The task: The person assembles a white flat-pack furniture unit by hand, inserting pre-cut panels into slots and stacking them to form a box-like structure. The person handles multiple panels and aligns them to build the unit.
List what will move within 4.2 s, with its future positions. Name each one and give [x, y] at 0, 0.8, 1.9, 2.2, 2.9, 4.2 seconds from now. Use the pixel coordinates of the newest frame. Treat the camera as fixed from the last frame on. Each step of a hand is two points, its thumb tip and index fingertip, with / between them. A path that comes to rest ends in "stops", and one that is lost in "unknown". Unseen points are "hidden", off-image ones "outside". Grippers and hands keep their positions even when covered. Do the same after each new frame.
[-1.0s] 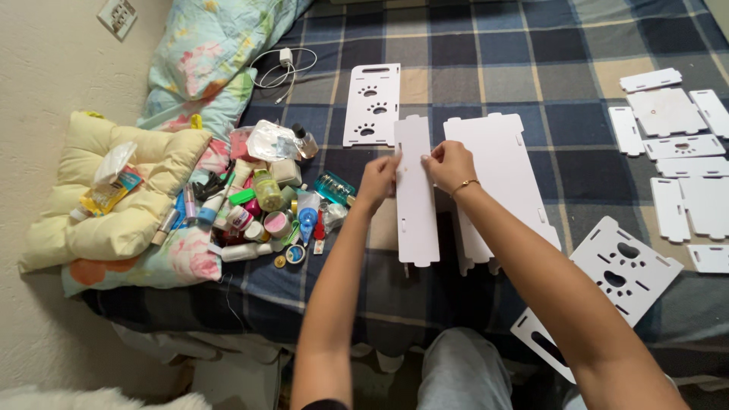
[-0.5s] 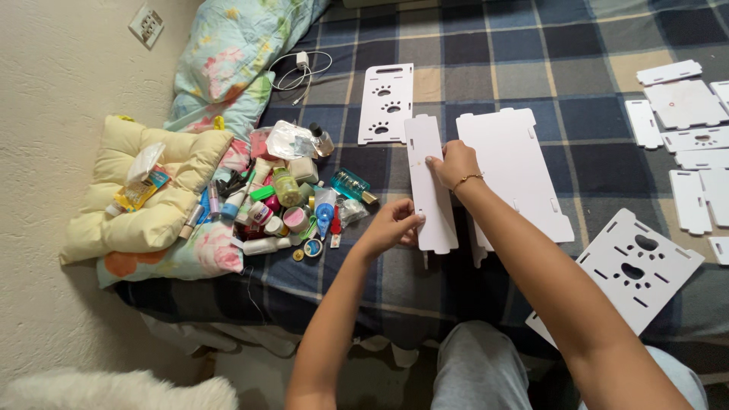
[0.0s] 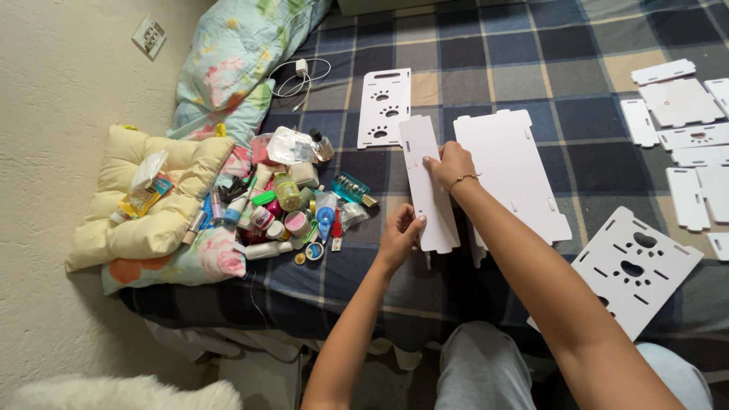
narrow white slotted panel: [428, 184] [430, 180] [426, 179] [426, 182] [427, 176] [395, 171]
left hand: [425, 219]/[419, 221] [396, 213]/[416, 194] [418, 213]/[418, 195] [413, 212]/[417, 197] [410, 212]/[411, 192] [389, 232]/[392, 214]
right hand: [425, 159]/[441, 160] [429, 153]/[439, 150] [428, 151]/[438, 150] [435, 181]/[439, 163] [429, 240]/[422, 215] [424, 274]/[404, 252]

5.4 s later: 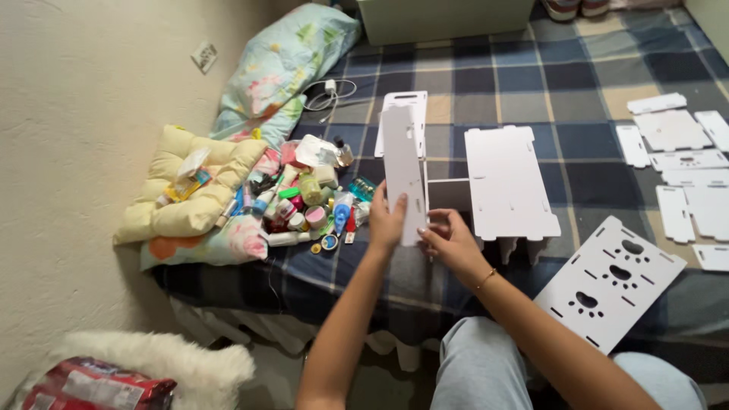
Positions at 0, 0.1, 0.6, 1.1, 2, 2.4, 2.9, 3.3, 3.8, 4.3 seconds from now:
narrow white slotted panel: [403, 173] [398, 172] [404, 178] [403, 181] [402, 184] [402, 186] [400, 191] [397, 191] [398, 181] [398, 181]
left hand: [404, 195]/[392, 183] [397, 190]/[388, 178] [404, 194]/[389, 184] [404, 196]/[389, 187] [406, 203]/[390, 193] [408, 202]/[389, 192] [406, 175]/[411, 148] [403, 175]/[414, 152] [469, 188]/[482, 165] outside
right hand: [422, 229]/[427, 213] [426, 227]/[436, 205] [418, 242]/[419, 208] [416, 250]/[423, 214] [424, 241]/[419, 224] [425, 236]/[424, 228] [412, 217]/[415, 200] [411, 218]/[414, 198] [440, 227]/[436, 209] [569, 301]/[570, 276]

